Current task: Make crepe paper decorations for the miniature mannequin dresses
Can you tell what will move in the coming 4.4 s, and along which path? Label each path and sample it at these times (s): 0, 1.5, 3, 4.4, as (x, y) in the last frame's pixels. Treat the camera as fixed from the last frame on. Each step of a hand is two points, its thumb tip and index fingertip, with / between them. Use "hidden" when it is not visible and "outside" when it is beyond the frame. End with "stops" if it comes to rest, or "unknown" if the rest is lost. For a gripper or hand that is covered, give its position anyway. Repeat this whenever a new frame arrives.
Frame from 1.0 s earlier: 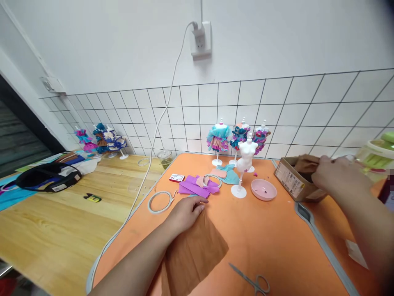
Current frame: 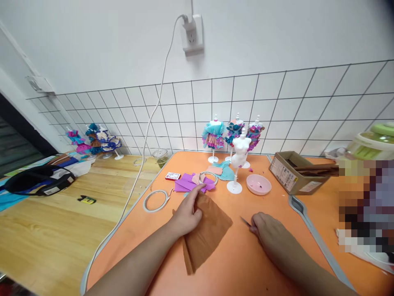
small metal scissors: (248, 224) (255, 234) (262, 223) (261, 266)
brown crepe paper sheet: (206, 231) (230, 237) (218, 200) (225, 235)
left hand: (198, 212)/(204, 185) (220, 276)/(229, 224) (220, 220)/(214, 194) (213, 226)/(211, 207)
right hand: (253, 227)/(257, 236) (264, 232)/(257, 236) (258, 236)/(250, 224) (263, 262)/(267, 289)

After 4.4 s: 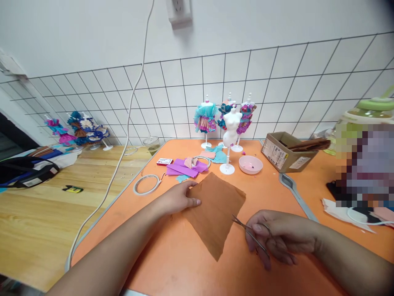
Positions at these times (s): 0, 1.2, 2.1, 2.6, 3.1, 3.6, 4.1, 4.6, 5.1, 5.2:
small metal scissors: (249, 231) (255, 193) (258, 194) stops
brown crepe paper sheet: (215, 210) (228, 211) (224, 199) (226, 200) (223, 203) (225, 205) (227, 209) (227, 211) (223, 218) (226, 221)
left hand: (203, 202)/(201, 187) (195, 222)/(208, 214) (215, 218)/(217, 222) (213, 218)/(215, 221) (210, 215)/(214, 222) (209, 212)/(210, 219) (212, 211)/(213, 215) (204, 213)/(219, 213) (225, 240)/(229, 193) (234, 242)/(234, 202)
right hand: (250, 228)/(254, 252) (257, 199)/(256, 198) (242, 219)/(241, 228) (242, 217)/(241, 224) (241, 216)/(240, 223) (241, 214)/(241, 223) (243, 215)/(242, 223) (245, 211)/(244, 219) (248, 221)/(245, 226) (249, 226)/(243, 231)

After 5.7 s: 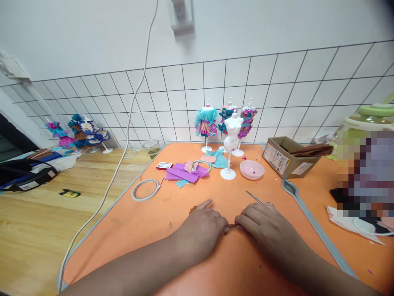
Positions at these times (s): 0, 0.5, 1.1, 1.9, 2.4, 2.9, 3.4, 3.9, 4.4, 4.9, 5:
small metal scissors: (258, 200) (258, 204) (259, 217) (246, 214) (236, 236) (236, 236) (238, 233) (238, 234) stops
brown crepe paper sheet: (230, 226) (205, 214) (204, 216) (207, 218) (219, 218) (219, 221) (215, 226) (213, 230) (213, 232) (213, 235) (213, 235)
left hand: (222, 226)/(221, 233) (210, 202)/(209, 215) (212, 200)/(214, 211) (216, 201)/(217, 212) (223, 215)/(226, 226) (226, 217)/(226, 232) (223, 214)/(226, 224) (225, 214)/(228, 224) (224, 215)/(227, 225) (227, 220)/(227, 232) (227, 218)/(228, 231)
right hand: (246, 224)/(241, 223) (265, 210)/(269, 214) (273, 227)/(268, 223) (241, 236)/(242, 228) (229, 253)/(242, 255) (232, 250)/(237, 251) (232, 244)/(240, 250) (232, 244)/(244, 250) (230, 245)/(238, 245) (230, 248)/(240, 250) (230, 247)/(241, 250)

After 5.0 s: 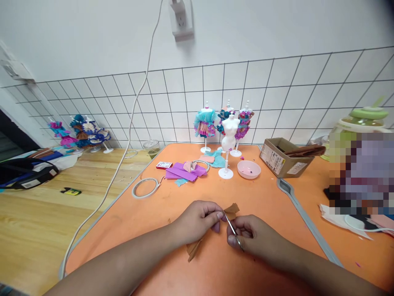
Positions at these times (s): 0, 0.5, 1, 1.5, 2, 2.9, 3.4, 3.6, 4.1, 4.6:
small metal scissors: (233, 230) (234, 228) (234, 231) (238, 226) (234, 224) (241, 211) (247, 205) (248, 203) (254, 197) (237, 240)
brown crepe paper sheet: (209, 230) (205, 232) (201, 237) (199, 239) (199, 232) (214, 233) (225, 216) (224, 215) (220, 205) (227, 212)
brown crepe paper fan piece: hidden hidden (225, 207) (232, 207) (224, 216) (230, 189) stops
left hand: (223, 214)/(224, 226) (225, 217)/(227, 227) (226, 220)/(227, 230) (222, 213)/(225, 221) (218, 202)/(222, 208) (227, 224)/(225, 216) (222, 217)/(225, 227) (227, 221)/(221, 228) (218, 207)/(216, 217) (227, 215)/(228, 228)
right hand: (225, 241)/(236, 245) (226, 239)/(243, 246) (229, 242)/(234, 251) (240, 213)/(231, 231) (237, 231)/(230, 225) (230, 219)/(237, 219) (236, 208)/(245, 209) (235, 207)/(244, 207) (239, 202)/(243, 204) (232, 250)/(232, 250)

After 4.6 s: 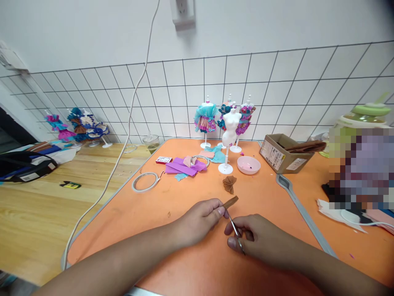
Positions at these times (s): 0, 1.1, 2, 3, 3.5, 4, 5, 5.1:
small metal scissors: (236, 232) (235, 230) (240, 217) (236, 217) (236, 217) (236, 217) (241, 217) (240, 222)
brown crepe paper sheet: (227, 206) (228, 208) (211, 184) (210, 183) (209, 182) (209, 183) (214, 189) (213, 188)
brown crepe paper fan piece: (229, 183) (229, 183) (229, 183) (229, 183) (246, 195) (223, 180) (216, 174) (216, 174)
left hand: (227, 208)/(227, 221) (226, 211)/(225, 225) (210, 188)/(209, 198) (206, 188)/(206, 199) (205, 186)/(205, 197) (204, 188)/(206, 198) (209, 195)/(211, 204) (208, 193)/(210, 202)
right hand: (230, 241)/(230, 242) (229, 240)/(231, 246) (244, 229)/(236, 212) unknown

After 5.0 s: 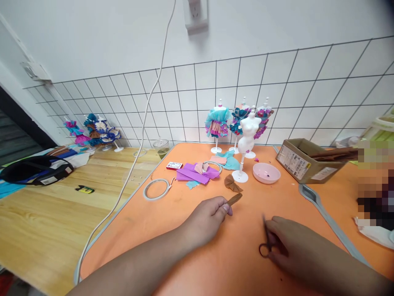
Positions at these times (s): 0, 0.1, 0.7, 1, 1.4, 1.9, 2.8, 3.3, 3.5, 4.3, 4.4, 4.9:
small metal scissors: (267, 236) (267, 242) (289, 219) (277, 224) (274, 255) (266, 220) (254, 239) (256, 245) (256, 243) (258, 243) (258, 243) (256, 239)
brown crepe paper sheet: (232, 201) (231, 199) (235, 204) (234, 203) (235, 205) (234, 203) (241, 210) (245, 216) (243, 214) (243, 220) (242, 220) (235, 221)
left hand: (227, 207)/(229, 217) (226, 206)/(228, 216) (231, 210)/(232, 220) (230, 209)/(231, 220) (231, 211)/(232, 221) (230, 209)/(230, 219) (240, 216)/(238, 227) (242, 220)/(239, 237) (242, 220)/(238, 237) (246, 226)/(243, 240) (244, 225)/(243, 240) (242, 222)/(243, 236)
right hand: (274, 247)/(278, 252) (267, 238)/(279, 251) (263, 212)/(250, 202) (262, 217)/(245, 215) (270, 252)/(262, 241) (260, 229)/(252, 232) (248, 253)/(254, 251) (248, 256)/(254, 253) (248, 254)/(255, 252) (250, 257)/(260, 261) (250, 253)/(262, 261) (250, 246)/(249, 246)

